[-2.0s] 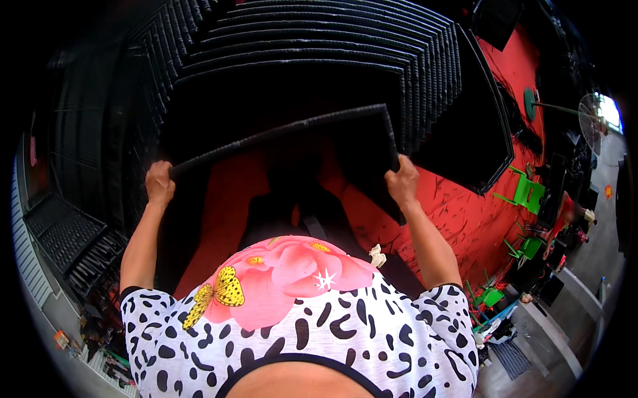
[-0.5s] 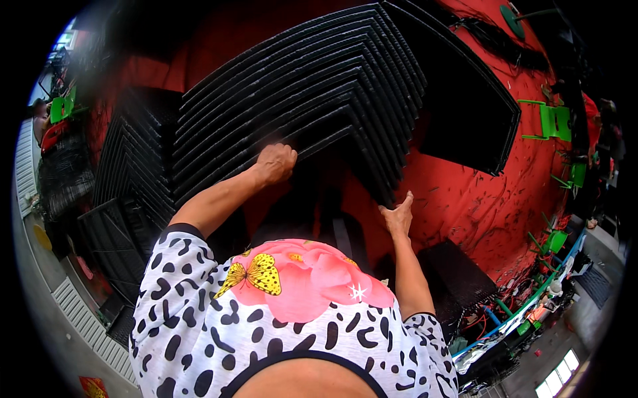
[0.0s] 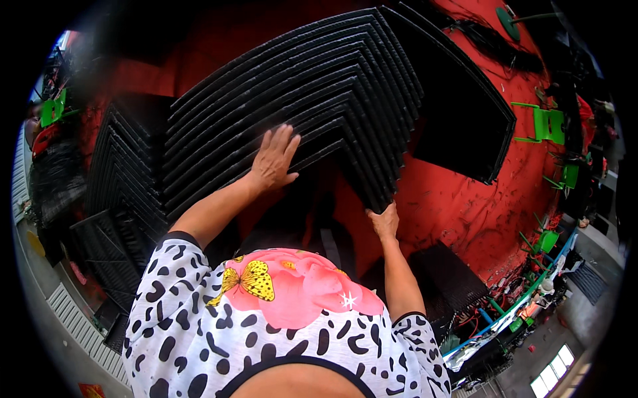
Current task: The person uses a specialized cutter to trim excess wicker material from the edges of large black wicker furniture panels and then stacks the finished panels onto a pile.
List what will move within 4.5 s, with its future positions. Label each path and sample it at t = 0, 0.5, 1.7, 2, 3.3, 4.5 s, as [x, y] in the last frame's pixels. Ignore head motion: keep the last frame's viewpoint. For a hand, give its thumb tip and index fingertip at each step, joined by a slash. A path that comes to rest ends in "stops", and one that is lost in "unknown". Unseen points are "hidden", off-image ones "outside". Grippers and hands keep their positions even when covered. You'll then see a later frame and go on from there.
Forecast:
right hand: [367, 207]/[389, 195] [417, 173]/[420, 167] [402, 116]/[421, 86] [402, 117]/[423, 90] [387, 146]/[400, 135] [385, 175]/[393, 170]

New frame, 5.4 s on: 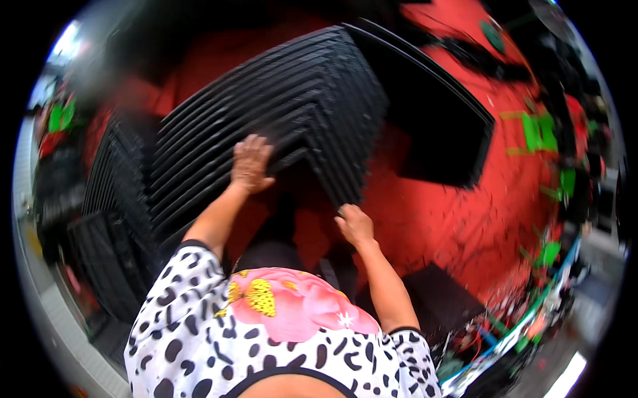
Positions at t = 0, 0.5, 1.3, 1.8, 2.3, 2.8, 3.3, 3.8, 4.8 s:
black L-shaped wicker panel: [437, 114] [437, 114] [437, 114] [437, 114] [419, 120] [427, 133] [418, 153] [422, 172] [417, 176]
left hand: [270, 175]/[270, 143] [349, 205]/[359, 192] [460, 180]/[452, 168] [454, 172]/[450, 171] [438, 178]/[430, 175] [429, 201]/[424, 197] [397, 230]/[394, 228] [391, 240]/[387, 236] [410, 248]/[405, 242]
right hand: [338, 214]/[345, 211] [406, 300]/[409, 298] [426, 305]/[428, 305] [445, 276]/[445, 276] [469, 279]/[469, 278] [471, 265]/[471, 262] [475, 255]/[476, 254] [471, 281]/[473, 280] [481, 265]/[482, 263]

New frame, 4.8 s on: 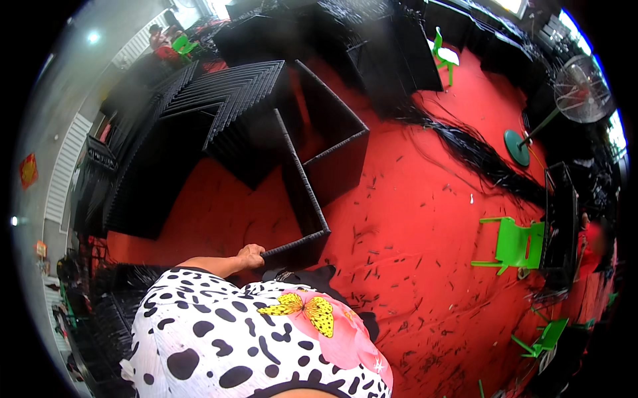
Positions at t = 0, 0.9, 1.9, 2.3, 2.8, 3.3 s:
black L-shaped wicker panel: [302, 194] [292, 204] [365, 260] [376, 268] [420, 314] outside
left hand: [261, 261]/[263, 256] [286, 268]/[286, 265] [362, 306]/[360, 303] [373, 295]/[369, 293] [402, 324]/[401, 321] outside/[421, 397]
right hand: [366, 360]/[371, 360] [373, 365]/[377, 362] outside outside outside outside

